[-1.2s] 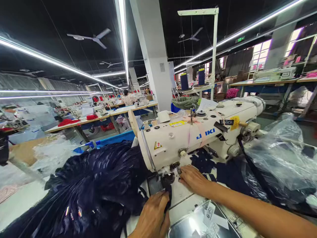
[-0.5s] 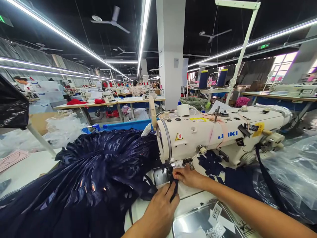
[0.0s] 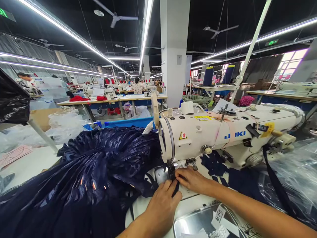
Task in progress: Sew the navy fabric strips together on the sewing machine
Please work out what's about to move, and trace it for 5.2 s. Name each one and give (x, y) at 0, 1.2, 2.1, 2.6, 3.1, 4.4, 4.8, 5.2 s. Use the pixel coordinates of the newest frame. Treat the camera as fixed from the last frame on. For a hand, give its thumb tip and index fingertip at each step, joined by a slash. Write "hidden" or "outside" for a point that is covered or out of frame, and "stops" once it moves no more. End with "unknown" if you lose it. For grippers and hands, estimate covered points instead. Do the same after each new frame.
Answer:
navy fabric strip: (173, 182) (174, 177) (169, 171) (169, 172) (168, 171) (163, 169) stops
left hand: (169, 205)/(177, 200) (170, 187)/(175, 180) (167, 182)/(174, 179) (163, 183)/(174, 180) (158, 190)/(171, 182) (162, 178)/(163, 178) (159, 172)/(163, 169) (161, 175)/(162, 168)
right hand: (179, 178)/(178, 181) (185, 175)/(173, 171) (179, 180)/(172, 178) (180, 180)/(173, 181) (180, 182)/(175, 181) (174, 166)/(170, 164) (177, 166)/(174, 172) (176, 169)/(175, 171)

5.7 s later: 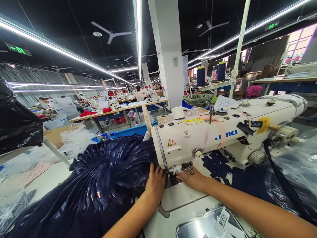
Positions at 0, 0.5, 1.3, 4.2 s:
right hand: (177, 176)/(179, 178) (178, 177)/(178, 177) (180, 171)/(181, 175) (202, 166)/(205, 165)

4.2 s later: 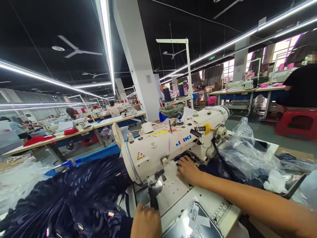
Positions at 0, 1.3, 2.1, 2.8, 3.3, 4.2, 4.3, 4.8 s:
navy fabric strip: hidden (158, 202) (155, 199) (156, 200) (156, 197) (153, 194) (152, 195) (150, 193)
right hand: (178, 173)/(180, 172) (164, 195)/(162, 195) (160, 196)/(160, 200) (162, 197)/(156, 199) (164, 191)/(155, 195) (162, 191)/(155, 191) (161, 194)/(157, 194) (160, 196)/(154, 199)

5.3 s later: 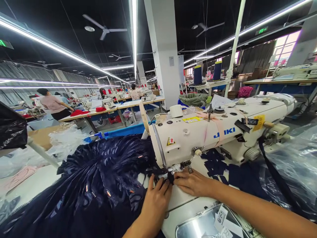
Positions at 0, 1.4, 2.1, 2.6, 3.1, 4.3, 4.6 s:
navy fabric strip: hidden hidden hidden hidden hidden (168, 207) (169, 175)
small navy fabric tab: hidden hidden hidden hidden hidden (199, 174) (189, 179)
left hand: (166, 195)/(173, 186) (162, 180)/(166, 180) (159, 180)/(163, 174) (159, 177)/(164, 174) (159, 174)/(164, 171) (166, 207)/(166, 211) (173, 189)/(182, 192)
right hand: (180, 185)/(174, 185) (175, 168)/(170, 168) (176, 174)/(174, 174) (175, 175)/(173, 173) (175, 174)/(172, 173) (199, 175)/(202, 179) (191, 181)/(190, 181)

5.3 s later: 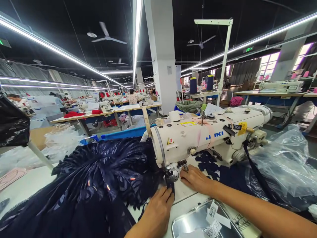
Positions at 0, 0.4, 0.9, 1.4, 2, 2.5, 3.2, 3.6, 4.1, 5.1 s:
navy fabric strip: (170, 183) (170, 183) (169, 182) (170, 183) (170, 182) (168, 177) stops
small navy fabric tab: (181, 177) (173, 178) (170, 178) (170, 180) (168, 176) stops
left hand: (165, 212)/(175, 196) (164, 210)/(174, 198) (163, 210)/(173, 201) (166, 203)/(176, 195) (167, 197)/(175, 187) (169, 189)/(174, 184) (163, 184)/(168, 184) (163, 188)/(171, 185) (162, 194)/(171, 186) (154, 190)/(168, 182)
right hand: (182, 178)/(182, 178) (177, 178)/(176, 182) (174, 182)/(173, 185) (177, 186)/(172, 187) (179, 178)/(170, 180) (179, 177)/(171, 177) (174, 184)/(171, 185) (176, 182)/(170, 183) (178, 184)/(172, 185) (175, 186)/(170, 181)

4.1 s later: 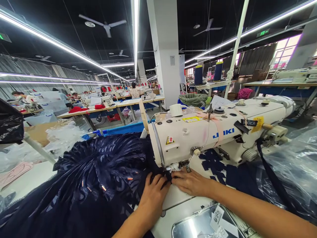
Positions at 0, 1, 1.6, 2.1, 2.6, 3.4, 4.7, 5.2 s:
left hand: (162, 194)/(172, 185) (153, 189)/(169, 181) (157, 179)/(161, 179) (155, 176)/(162, 172) (156, 175)/(163, 172) (163, 183)/(165, 175) unknown
right hand: (179, 184)/(173, 184) (176, 186)/(170, 180) (173, 169)/(167, 167) (173, 172)/(176, 177) (174, 172)/(175, 176) (176, 176)/(174, 176) (139, 179)/(143, 175) (197, 152)/(196, 155)

